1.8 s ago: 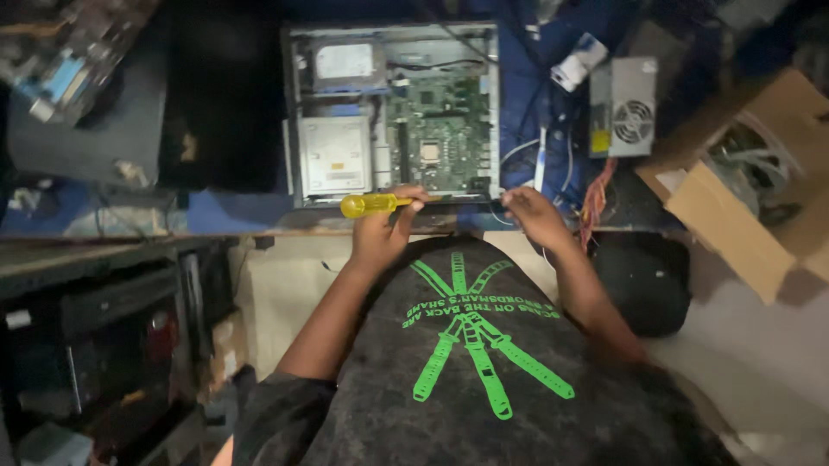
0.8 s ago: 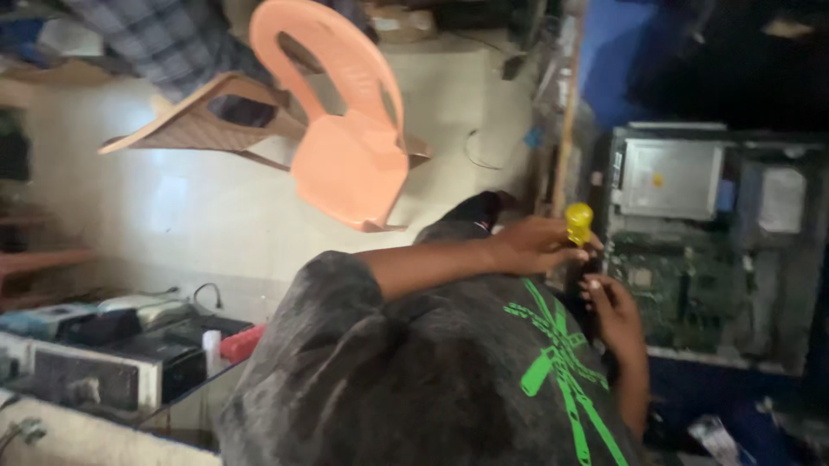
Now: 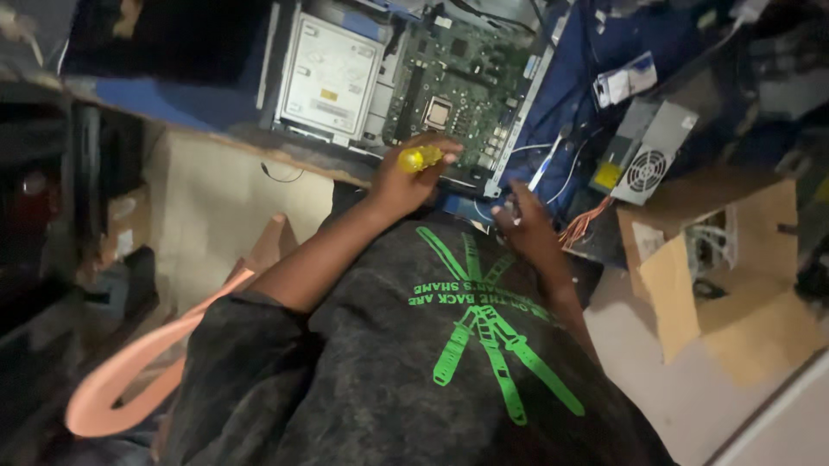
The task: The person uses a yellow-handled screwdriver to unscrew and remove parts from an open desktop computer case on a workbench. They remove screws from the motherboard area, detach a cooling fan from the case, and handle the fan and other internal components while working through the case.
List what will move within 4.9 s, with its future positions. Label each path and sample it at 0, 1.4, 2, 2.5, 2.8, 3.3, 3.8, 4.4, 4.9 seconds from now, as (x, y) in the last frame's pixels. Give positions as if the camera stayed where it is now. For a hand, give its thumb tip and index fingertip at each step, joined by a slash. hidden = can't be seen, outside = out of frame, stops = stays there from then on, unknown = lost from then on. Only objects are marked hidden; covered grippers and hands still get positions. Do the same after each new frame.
yellow-handled screwdriver: (425, 157) (448, 120) (437, 71) (438, 79) (442, 82) (475, 109) (480, 115) (475, 104) (476, 104)
left hand: (452, 158)/(457, 150) (455, 133)/(467, 129) (451, 93)/(455, 81) (450, 97)/(455, 87) (452, 95)/(459, 90) (471, 125)/(465, 123) (476, 134)/(472, 129) (471, 124)/(471, 116) (472, 123)/(466, 119)
right hand: (495, 213)/(510, 180) (465, 232)/(509, 189) (468, 234)/(506, 195) (470, 241)/(510, 203) (467, 234)/(509, 190) (465, 224)/(505, 183) (463, 222)/(508, 181) (454, 204)/(494, 168) (455, 210)/(497, 165)

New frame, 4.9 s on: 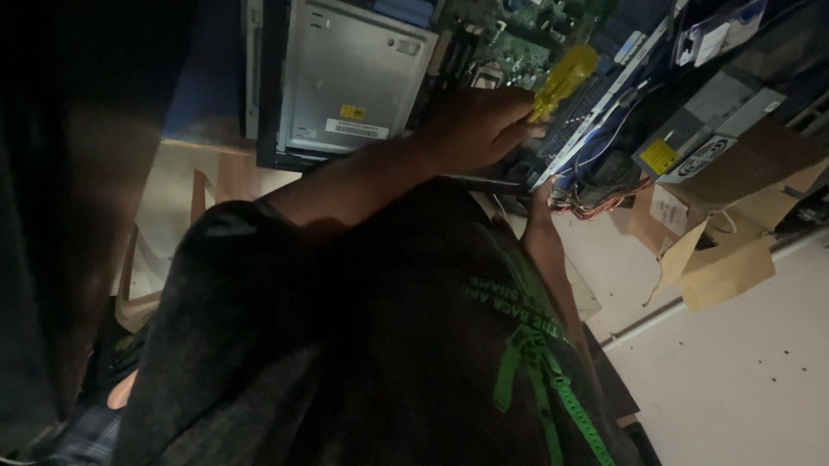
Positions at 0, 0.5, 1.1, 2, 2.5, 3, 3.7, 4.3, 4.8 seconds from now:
yellow-handled screwdriver: (545, 104) (548, 81) (545, 94) (511, 76) (481, 72) (520, 191) (525, 168) (463, 126) (457, 115)
left hand: (538, 133)/(528, 119) (543, 113)/(532, 101) (541, 129)/(531, 115) (524, 116)/(521, 101) (505, 109)/(506, 90) (545, 210)/(551, 196) (539, 189)/(540, 174) (498, 131)/(490, 124) (489, 122)/(486, 110)
right hand: (497, 219)/(552, 169) (505, 217)/(548, 172) (508, 218)/(552, 175) (491, 212)/(549, 171) (499, 218)/(545, 173) (550, 184)/(547, 162) (586, 163)/(581, 147) (554, 191)/(543, 178) (548, 188)/(538, 177)

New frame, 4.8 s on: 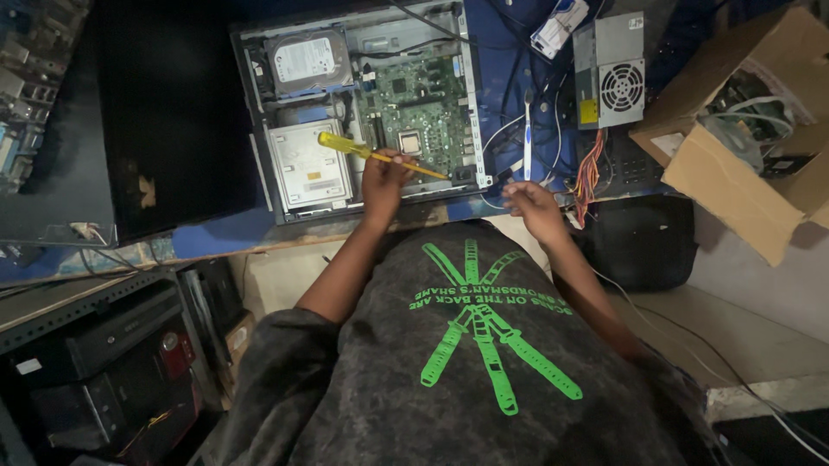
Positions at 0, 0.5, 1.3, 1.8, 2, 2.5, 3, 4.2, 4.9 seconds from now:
yellow-handled screwdriver: (378, 155) (356, 153) (338, 150) (351, 170) (341, 189) (291, 258) (298, 281) (395, 249) (402, 252)
small silver screw: hidden hidden (467, 160) (474, 183) (432, 182) (293, 181) (73, 180) stops
left hand: (401, 150)/(399, 146) (375, 146)/(371, 140) (339, 148)/(336, 139) (354, 166)/(350, 157) (345, 187)/(342, 179) (308, 254)/(305, 245) (301, 294)/(299, 285) (389, 256)/(394, 246) (392, 268)/(396, 257)
right hand: (509, 184)/(502, 184) (507, 182)/(500, 183) (497, 165)/(482, 162) (482, 175)/(473, 176) (479, 171)/(477, 177) (326, 153)/(326, 149) (72, 190)/(68, 169) (400, 277)/(396, 278) (413, 264)/(405, 267)

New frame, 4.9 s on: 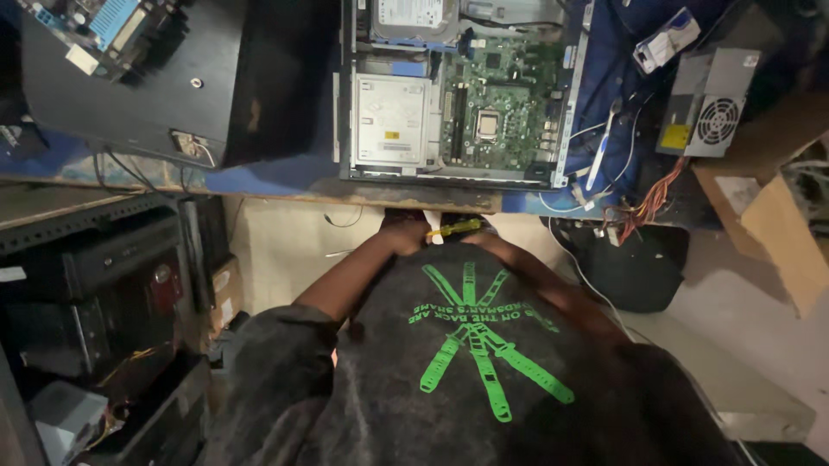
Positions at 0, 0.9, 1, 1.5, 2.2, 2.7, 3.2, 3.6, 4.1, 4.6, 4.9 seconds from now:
yellow-handled screwdriver: (440, 232) (461, 182) (477, 169) (608, 170) (523, 143) (518, 142) (514, 159) (506, 169) (505, 171) (488, 179) (493, 177)
left hand: (428, 246)/(432, 236) (449, 197)/(453, 188) (466, 191)/(474, 177) (566, 173)/(574, 153) (501, 159)/(514, 142) (497, 157)/(503, 145) (496, 164)/(498, 151) (495, 178)/(500, 166) (473, 176)/(490, 163) (476, 181)/(484, 176) (478, 177)/(484, 159)
right hand: (458, 247)/(445, 248) (538, 212)/(533, 202) (576, 203)/(558, 190) (634, 201)/(698, 137) (521, 150)/(533, 107) (514, 149)/(526, 106) (517, 160)/(503, 150) (516, 161)/(516, 192) (508, 175)/(502, 171) (489, 168)/(521, 198) (480, 170)/(489, 177)

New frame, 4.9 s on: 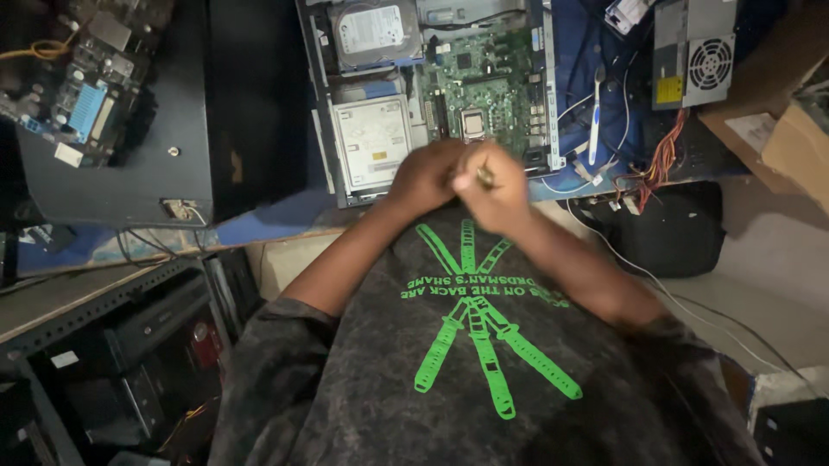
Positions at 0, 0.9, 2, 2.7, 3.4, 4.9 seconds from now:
yellow-handled screwdriver: (482, 175) (489, 177) (492, 162) (513, 173) (579, 187) (670, 151)
left hand: (470, 178)/(472, 159) (478, 179)/(484, 159) (473, 171)/(474, 157) (442, 162)/(458, 145) (435, 176)/(446, 169) (173, 188)/(181, 179)
right hand: (463, 172)/(476, 176) (479, 168)/(494, 183) (499, 168)/(491, 162) (584, 162)/(538, 181) (785, 191)/(682, 212) outside/(773, 168)

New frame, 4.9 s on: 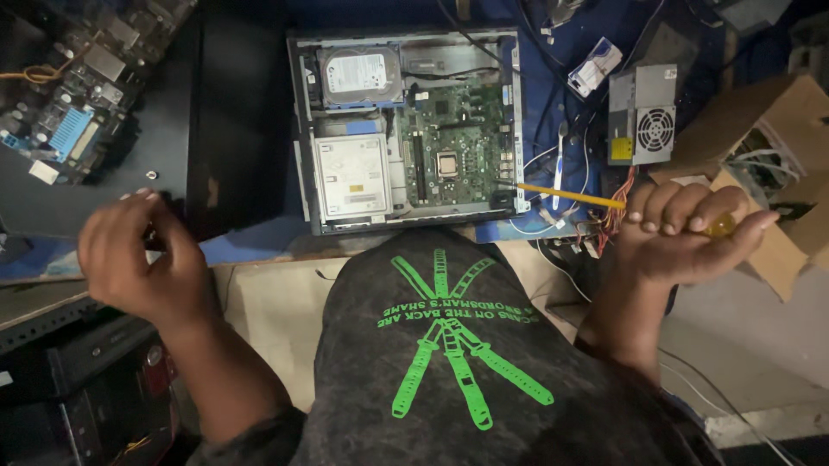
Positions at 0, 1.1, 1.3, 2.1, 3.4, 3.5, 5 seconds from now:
yellow-handled screwdriver: (617, 205) (554, 99) (550, 97) (548, 98) (543, 98) (546, 89) (534, 102)
left hand: (146, 209)/(156, 201) (157, 208)/(98, 207) (153, 202)/(91, 199) (155, 204)/(100, 202) (535, 115)/(544, 112) (535, 108)/(539, 104) (526, 123)/(531, 110)
right hand: (777, 223)/(700, 226) (609, 76)/(583, 107) (608, 74)/(581, 105) (602, 74)/(578, 106) (567, 75)/(571, 101) (575, 58)/(570, 66) (547, 60)/(546, 112)

